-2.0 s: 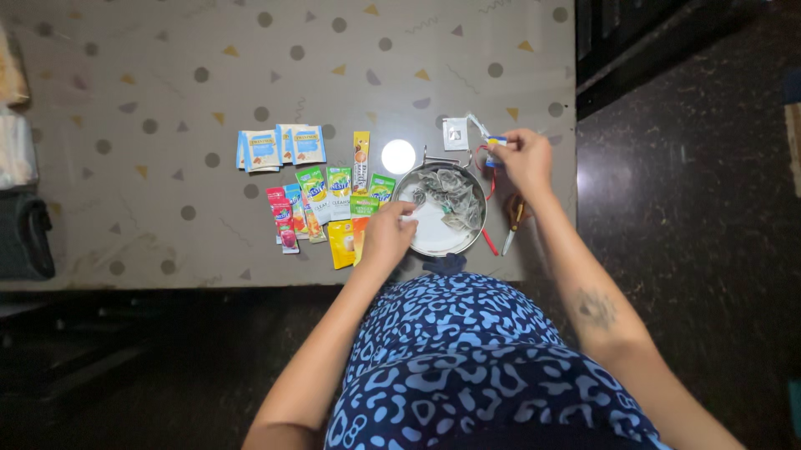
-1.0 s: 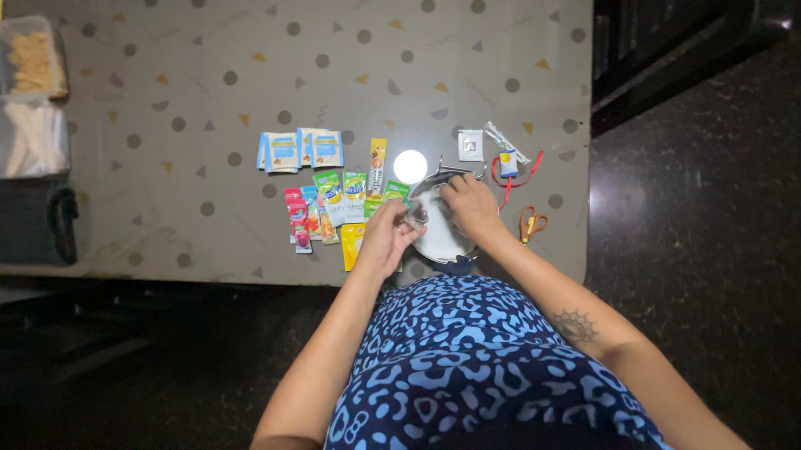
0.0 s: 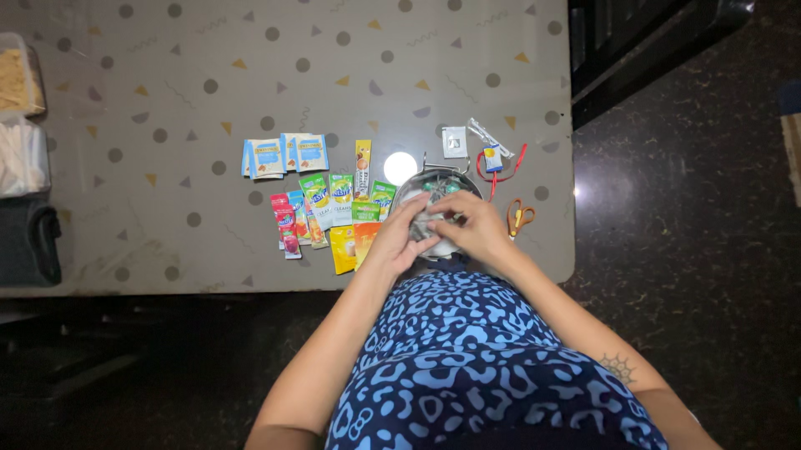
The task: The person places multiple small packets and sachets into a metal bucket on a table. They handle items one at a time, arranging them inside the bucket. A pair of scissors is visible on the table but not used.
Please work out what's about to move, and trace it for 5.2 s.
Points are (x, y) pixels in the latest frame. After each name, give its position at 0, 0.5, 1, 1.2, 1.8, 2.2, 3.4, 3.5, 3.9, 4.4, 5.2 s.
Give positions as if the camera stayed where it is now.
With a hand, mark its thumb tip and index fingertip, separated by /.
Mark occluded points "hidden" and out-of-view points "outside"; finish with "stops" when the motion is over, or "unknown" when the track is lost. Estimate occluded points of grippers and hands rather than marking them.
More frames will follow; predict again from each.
dark pyramid tea bag with green tag: (422, 225) (381, 133) (411, 147) stops
dark pyramid tea bag with green tag: hidden hidden hidden (441, 193) (463, 190) (454, 186) (437, 189) (429, 175) (388, 120) stops
dark pyramid tea bag with green tag: hidden hidden hidden hidden hidden hidden hidden hidden hidden (463, 193) (456, 178)
left hand: (420, 199)/(428, 193) (399, 130)/(392, 125) (390, 169)/(384, 160) (396, 184)/(393, 177) (471, 215)/(454, 167) (462, 204)/(460, 165) (446, 193)/(449, 170) (435, 181)/(436, 161) (403, 126)/(397, 118) (397, 149)/(394, 137) (444, 186)/(445, 175)
right hand: (435, 227)/(434, 211) (445, 207)/(448, 190) (443, 207)/(439, 192) (447, 194)/(448, 184) (498, 184)/(487, 175) (467, 213)/(479, 186) (482, 202)/(500, 166) (484, 196)/(500, 163) (466, 220)/(460, 198) (481, 193)/(478, 185) (474, 187)/(469, 174)

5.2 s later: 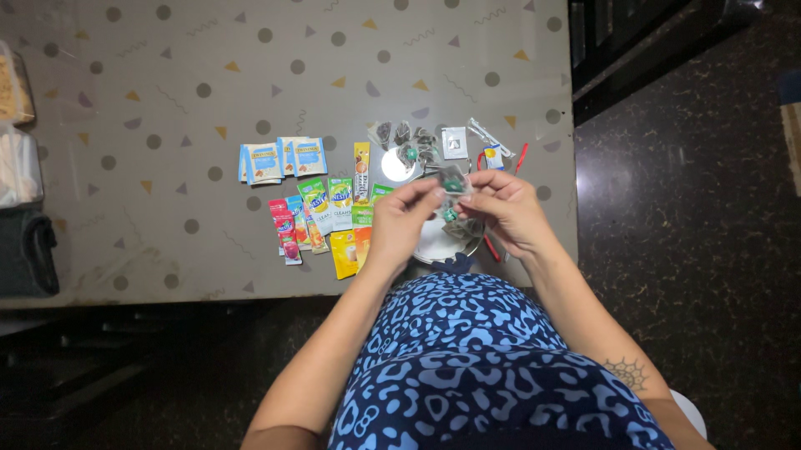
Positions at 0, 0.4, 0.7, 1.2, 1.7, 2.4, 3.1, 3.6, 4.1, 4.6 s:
dark pyramid tea bag with green tag: (452, 184) (404, 124) (412, 119) stops
dark pyramid tea bag with green tag: hidden hidden hidden (473, 188) (475, 187) (418, 139) (422, 138) (422, 138) (422, 138) hidden
left hand: (440, 194)/(441, 182) (393, 129)/(389, 122) (400, 170)/(397, 162) (423, 201)/(426, 186) (423, 201)/(423, 198) (397, 142)/(387, 141) (433, 197)/(431, 195) (439, 199)/(430, 189) (441, 201)/(435, 196) (400, 150)/(387, 134)
right hand: (470, 193)/(464, 181) (466, 214)/(465, 198) (454, 210)/(452, 203) (494, 186)/(488, 175) (499, 184)/(487, 176) (428, 133)/(428, 125) (449, 201)/(444, 186) (465, 198)/(467, 193) (481, 176)/(479, 176) (436, 143)/(440, 130)

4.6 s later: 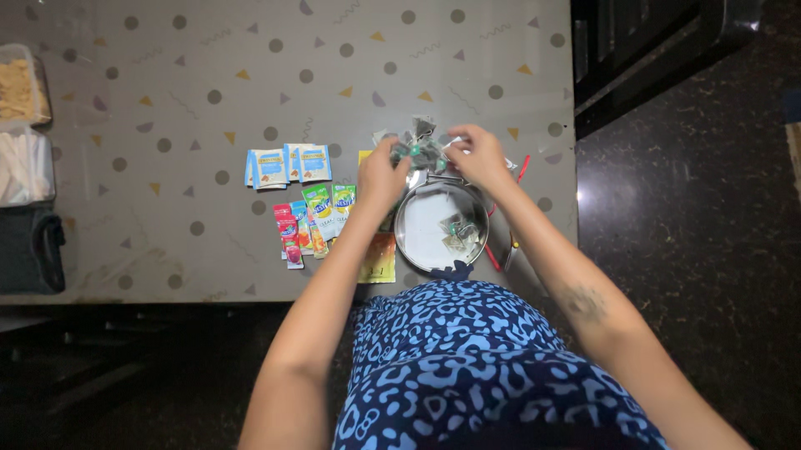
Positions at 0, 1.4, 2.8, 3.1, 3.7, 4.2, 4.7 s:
dark pyramid tea bag with green tag: hidden (460, 221) (434, 191) (399, 147) (410, 124) stops
pale green pyramid tea bag: (461, 240) (461, 240) (385, 223) (365, 222) (397, 218) (407, 233) (423, 235)
left hand: (409, 156)/(396, 139) (400, 168)/(394, 151) (406, 214)/(411, 198) (392, 207)/(400, 198) (417, 213)/(427, 207) (423, 205)/(441, 194) (435, 218)/(441, 208)
right hand: (446, 149)/(450, 136) (440, 150)/(437, 147) (452, 185)/(450, 177) (421, 143)/(422, 129) (450, 211)/(445, 209) (450, 226)/(449, 209) (476, 213)/(469, 199)

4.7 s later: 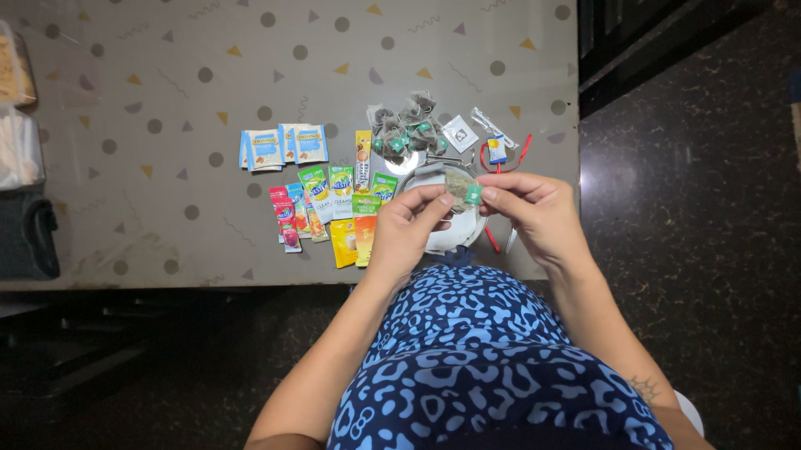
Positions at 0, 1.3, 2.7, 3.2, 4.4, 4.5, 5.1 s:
left hand: (447, 200)/(452, 190) (443, 198)/(443, 192) (450, 205)/(451, 190) (441, 224)/(438, 206) (421, 221)/(416, 205) (402, 196)/(395, 176) (398, 162)/(399, 144)
right hand: (489, 194)/(482, 180) (488, 191)/(477, 192) (476, 207)/(476, 189) (475, 209)/(476, 193) (458, 200)/(460, 195) (453, 182)/(457, 178) (423, 146)/(403, 121)

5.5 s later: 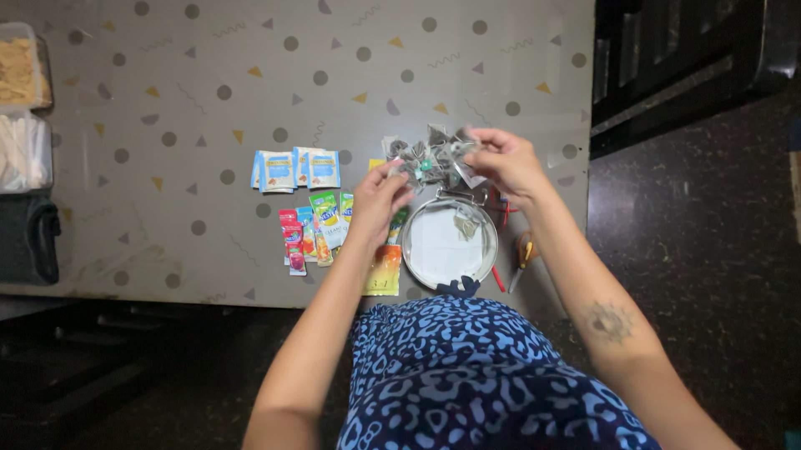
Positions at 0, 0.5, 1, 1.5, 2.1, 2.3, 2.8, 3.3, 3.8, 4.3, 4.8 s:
left hand: (403, 177)/(403, 164) (456, 233)/(459, 221) (450, 235)/(465, 216) (452, 225)/(441, 207) (452, 221)/(443, 206) (449, 224)/(452, 207) (448, 227)/(456, 211) (445, 227)/(451, 212) (446, 226)/(448, 203) (418, 197)/(423, 156) (403, 162)/(402, 158)
right hand: (472, 159)/(469, 135) (472, 245)/(471, 223) (502, 240)/(490, 213) (481, 225)/(477, 208) (472, 240)/(468, 232) (469, 241)/(462, 224) (469, 236)/(469, 221) (467, 243)/(465, 228) (471, 216)/(473, 208) (438, 188)/(428, 136) (444, 148)/(444, 140)

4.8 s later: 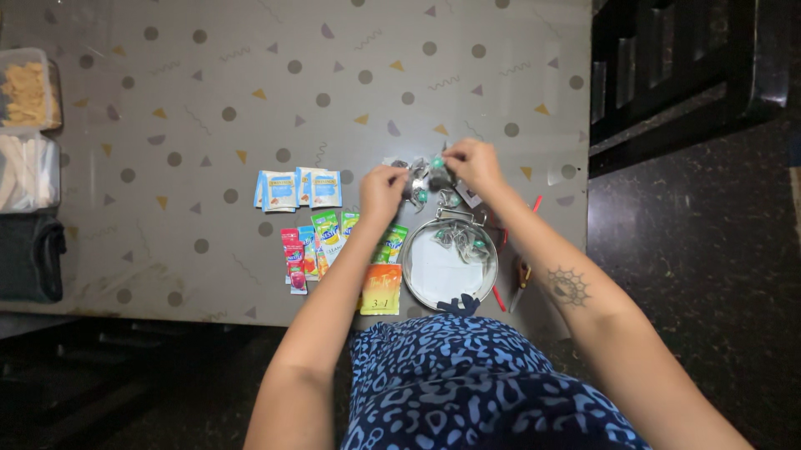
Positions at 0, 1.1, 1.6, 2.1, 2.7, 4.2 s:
left hand: (406, 176)/(405, 172) (456, 242)/(448, 227) (446, 242)/(446, 231) (451, 252)/(449, 211) (449, 259)/(442, 219) (403, 207)/(400, 193)
right hand: (446, 161)/(445, 153) (495, 243)/(497, 233) (468, 249)/(466, 236) (465, 244)/(471, 237) (467, 251)/(469, 242) (482, 194)/(482, 182)

